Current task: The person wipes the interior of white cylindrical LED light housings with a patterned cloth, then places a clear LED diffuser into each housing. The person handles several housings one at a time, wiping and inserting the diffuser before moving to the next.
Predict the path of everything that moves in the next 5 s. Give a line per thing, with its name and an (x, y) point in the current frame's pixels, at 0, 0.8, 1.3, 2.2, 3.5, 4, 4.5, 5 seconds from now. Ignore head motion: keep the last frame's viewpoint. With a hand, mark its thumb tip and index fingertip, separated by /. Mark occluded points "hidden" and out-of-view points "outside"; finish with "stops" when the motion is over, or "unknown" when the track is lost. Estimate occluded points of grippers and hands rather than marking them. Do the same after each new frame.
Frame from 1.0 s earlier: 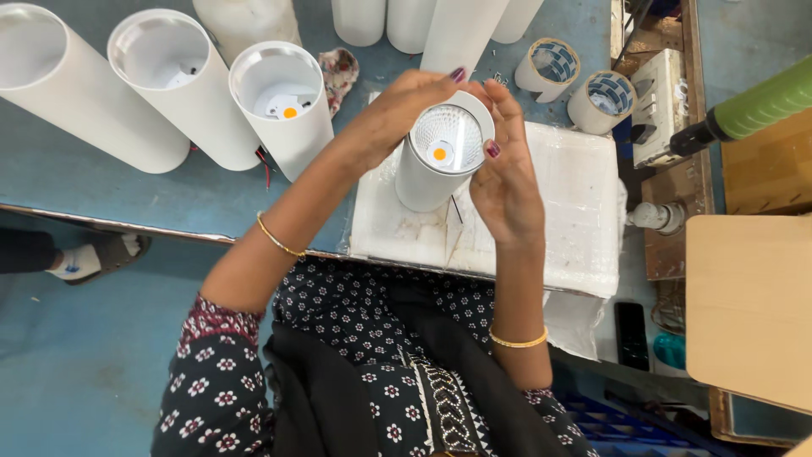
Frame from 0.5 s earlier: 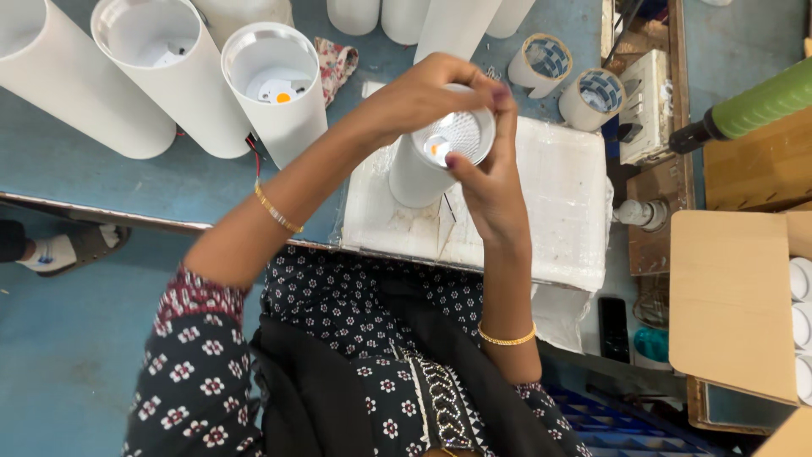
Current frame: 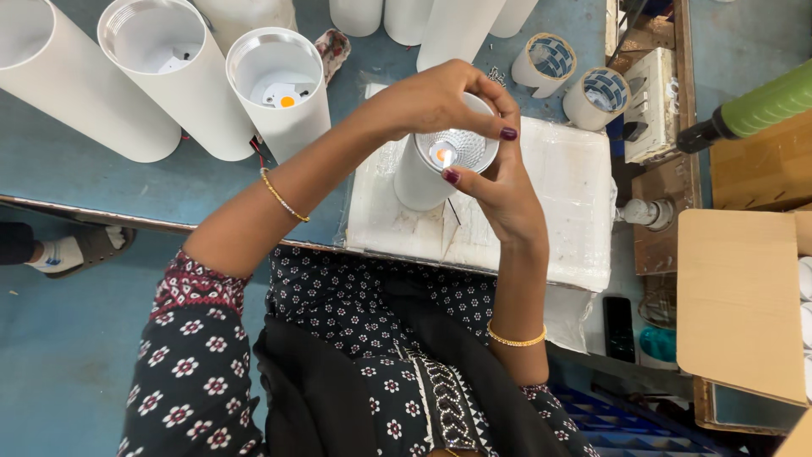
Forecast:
left hand: (510, 130)/(505, 120) (473, 82)/(491, 112) (508, 130)/(504, 125) (491, 109)/(485, 126) (504, 147)/(497, 131) (498, 117)/(480, 129) (479, 91)/(493, 117) (495, 111)/(496, 122)
right hand: (453, 176)/(485, 88) (481, 164)/(492, 86) (451, 172)/(493, 94) (475, 167)/(487, 90) (442, 183)/(481, 95) (478, 163)/(494, 92) (495, 152)/(491, 92) (462, 171)/(490, 84)

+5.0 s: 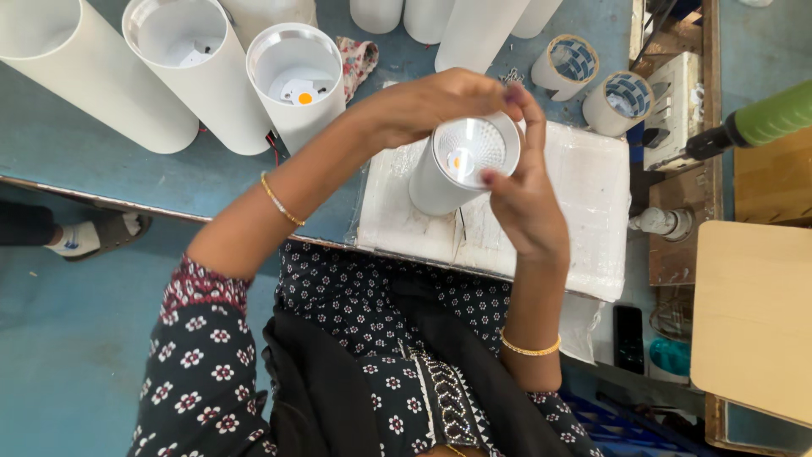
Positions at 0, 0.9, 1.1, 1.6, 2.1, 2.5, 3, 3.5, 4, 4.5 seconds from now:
left hand: (513, 117)/(513, 127) (524, 120)/(512, 133) (530, 162)/(510, 141) (523, 115)/(501, 130) (515, 98)/(524, 116) (528, 147)/(510, 132) (504, 108)/(513, 125) (492, 103)/(519, 119) (515, 150)/(512, 137) (500, 119)/(508, 136)
right hand: (476, 177)/(509, 88) (504, 170)/(532, 85) (471, 190)/(527, 93) (496, 176)/(529, 92) (504, 173)/(543, 92) (460, 187)/(527, 93) (502, 174)/(539, 92) (487, 177)/(532, 99) (469, 199)/(511, 95) (499, 183)/(516, 98)

